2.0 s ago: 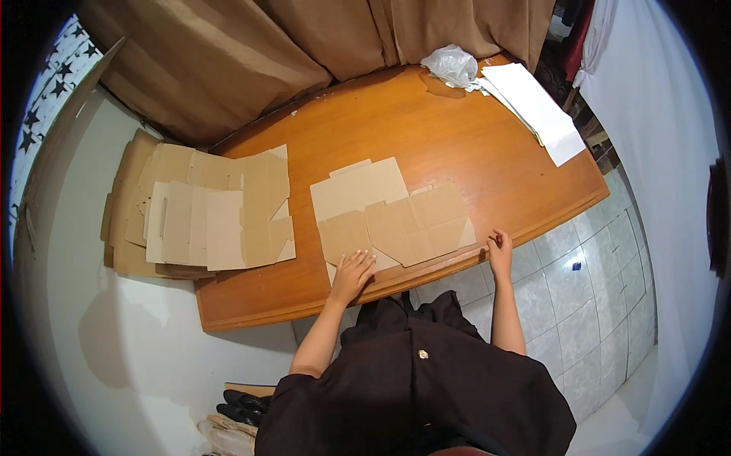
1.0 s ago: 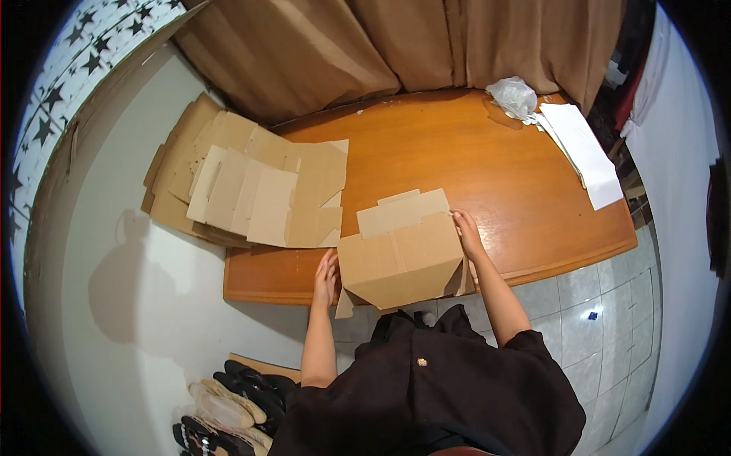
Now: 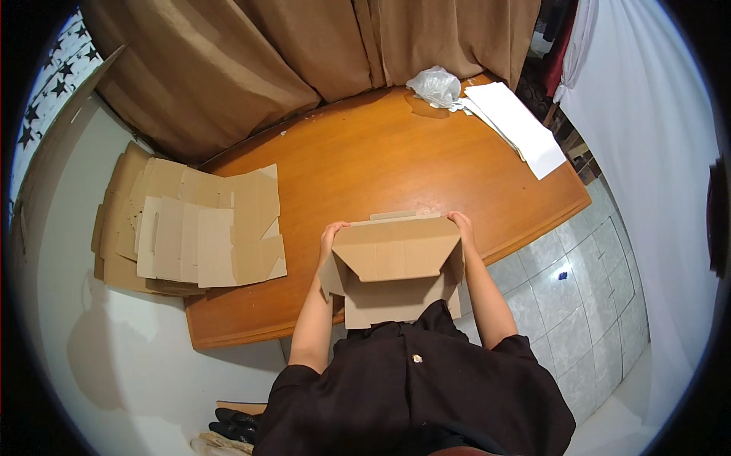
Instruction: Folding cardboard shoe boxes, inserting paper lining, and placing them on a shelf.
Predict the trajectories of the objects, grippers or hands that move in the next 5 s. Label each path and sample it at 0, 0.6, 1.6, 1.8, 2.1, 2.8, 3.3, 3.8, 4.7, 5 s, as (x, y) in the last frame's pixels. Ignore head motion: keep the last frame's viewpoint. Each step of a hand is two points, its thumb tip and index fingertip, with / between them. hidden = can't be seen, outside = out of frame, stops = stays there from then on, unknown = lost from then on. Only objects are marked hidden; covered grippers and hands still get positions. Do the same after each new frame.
brown cardboard shoe box: (397, 260) (402, 241) (434, 204) (430, 206) (434, 198) (439, 198) (441, 190) (443, 186) stops
left hand: (338, 225)/(348, 225) (306, 220)/(321, 216) (366, 219)/(367, 206) (372, 220)/(356, 206) (406, 210)/(400, 199) (433, 202)/(420, 182) (420, 196)/(406, 173) (383, 208)/(362, 197) (398, 198)/(375, 185) (402, 203)/(369, 189)
right hand: (451, 216)/(444, 218) (484, 220)/(475, 218) (494, 200)/(489, 191) (484, 205)/(490, 185) (480, 206)/(475, 192) (488, 205)/(482, 196) (476, 208)/(471, 198) (468, 197)/(467, 192) (463, 187)/(464, 169) (461, 195)/(463, 176)

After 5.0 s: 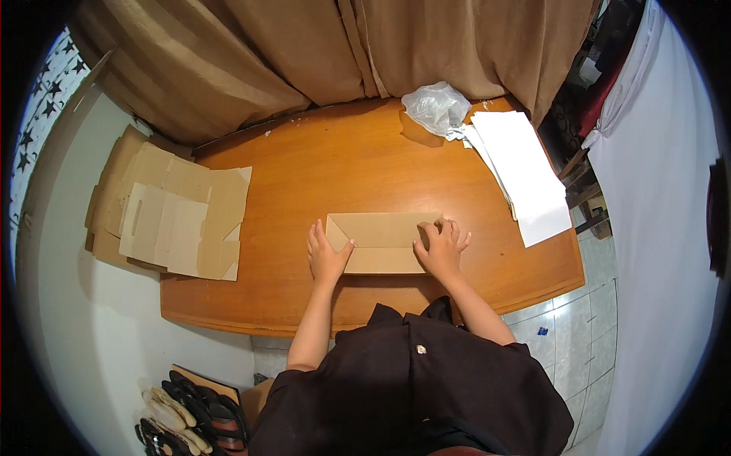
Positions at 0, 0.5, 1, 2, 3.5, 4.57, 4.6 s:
brown cardboard shoe box: (384, 243) (386, 241) (396, 203) (414, 203) stops
white paper sheet: (522, 174) (522, 174) (522, 174) (511, 220) (491, 261) (414, 214) (413, 212)
left hand: (350, 241)/(318, 219) (329, 215)/(336, 221) (332, 214)/(329, 202) (360, 249)/(356, 231) (478, 262)/(482, 250) (356, 164)/(353, 159) (362, 162)/(359, 157)
right hand: (418, 246)/(427, 224) (444, 217)/(450, 212) (470, 209)/(467, 211) (501, 263)/(505, 257) (512, 279)/(526, 251) (495, 222)/(494, 219) (493, 218)/(492, 216)

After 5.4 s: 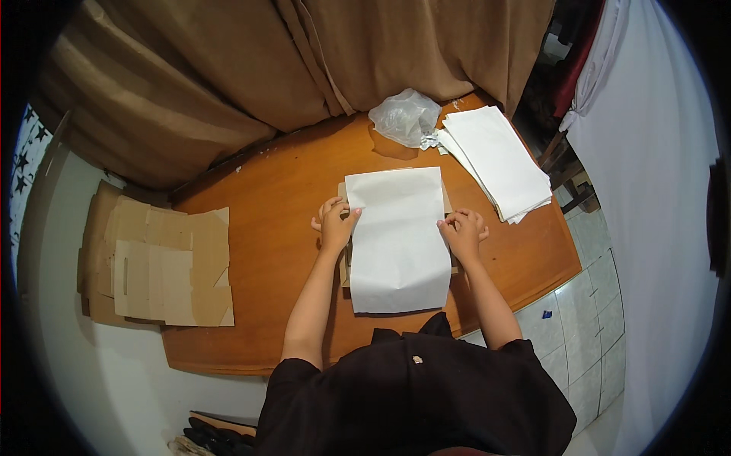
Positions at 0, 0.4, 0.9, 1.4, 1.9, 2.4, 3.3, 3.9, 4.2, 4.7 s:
brown cardboard shoe box: (344, 264) (344, 264) (344, 264) (344, 264) (344, 264) (344, 264) (397, 229) (401, 243) stops
white paper sheet: (397, 239) (399, 238) (411, 272) (407, 252) (407, 246) (401, 255) (402, 252) hidden hidden hidden
small silica gel packet: hidden hidden hidden hidden (480, 222) (422, 226) (392, 251) hidden hidden hidden
left hand: (361, 212)/(352, 212) (401, 246)/(409, 224) (414, 270)/(425, 255) (410, 274)/(411, 264) (397, 268)/(393, 264) (386, 248)/(388, 231) (371, 283)/(363, 265) (373, 275)/(332, 249) (376, 273)/(354, 255) (374, 276)/(364, 264)
right hand: (440, 226)/(447, 228) (445, 209)/(453, 199) (446, 175)/(442, 155) (463, 200)/(462, 193) (483, 226)/(482, 219) (436, 231)/(433, 220) (452, 189)/(469, 173) (439, 261)/(476, 223) (435, 269)/(455, 239) (440, 272)/(448, 252)

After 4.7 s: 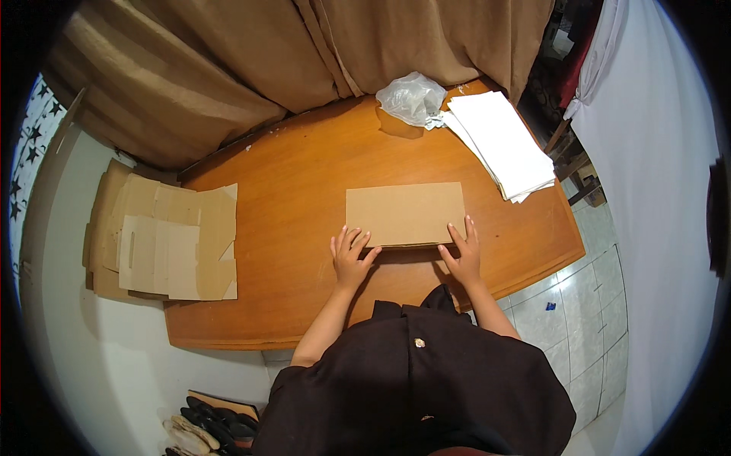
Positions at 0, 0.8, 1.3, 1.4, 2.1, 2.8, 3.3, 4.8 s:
brown cardboard shoe box: (405, 215) (376, 226) (376, 231) (375, 236) (269, 413) outside hidden hidden
left hand: (377, 249)/(368, 237) (353, 257)/(340, 241) (383, 277)/(361, 259) (378, 279)/(358, 260) outside/(278, 449) outside unknown
right hand: (443, 247)/(451, 226) (430, 252)/(434, 219) (433, 257)/(434, 245) (430, 266)/(430, 251) (350, 440)/(326, 418) outside unknown

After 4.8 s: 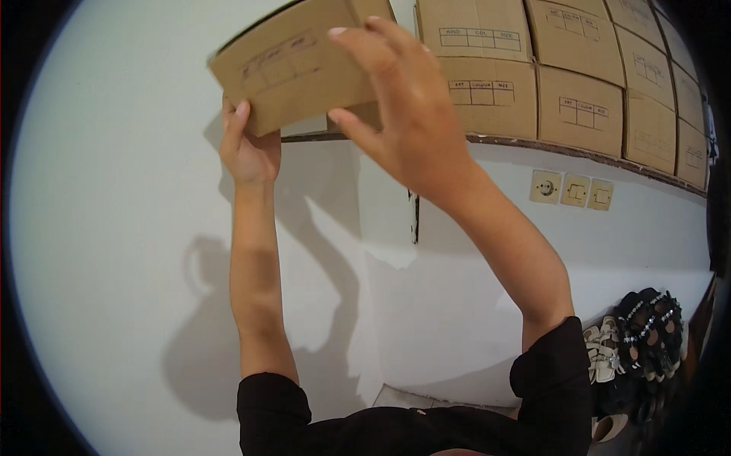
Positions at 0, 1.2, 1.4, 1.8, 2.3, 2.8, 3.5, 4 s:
brown cardboard shoe box: (299, 68) (375, 97) (375, 97) (375, 97) hidden hidden hidden hidden
left hand: (241, 104)/(244, 73) (319, 308)/(321, 286) (382, 330)/(393, 313) (509, 411)/(517, 400) outside/(614, 452) unknown
right hand: (349, 111)/(331, 33) (499, 251)/(530, 204) (559, 327)/(587, 315) unknown

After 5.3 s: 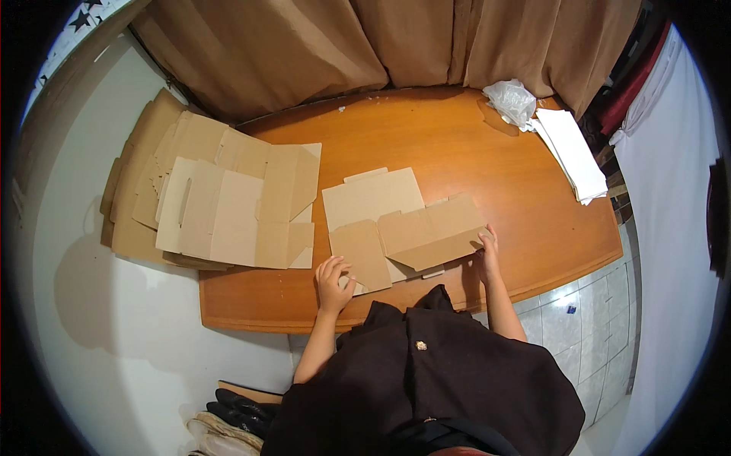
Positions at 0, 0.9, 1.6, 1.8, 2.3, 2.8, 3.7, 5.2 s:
brown cardboard shoe box: (397, 234) (414, 233) (419, 244) (425, 235) (436, 250) (409, 256) (423, 246) (429, 242)
left hand: (355, 275)/(348, 268) (393, 241)/(398, 236) (357, 260)/(362, 257) (359, 252)/(362, 246) (376, 226)/(382, 221) (348, 220)/(363, 219) (370, 206)/(377, 216) (377, 242)/(365, 221)
right hand: (482, 235)/(486, 225) (516, 242)/(504, 233) (466, 199)/(450, 196) (471, 190)/(455, 189) (491, 232)/(478, 233) (484, 223)/(469, 231) (481, 218)/(473, 222) (492, 228)/(489, 211)

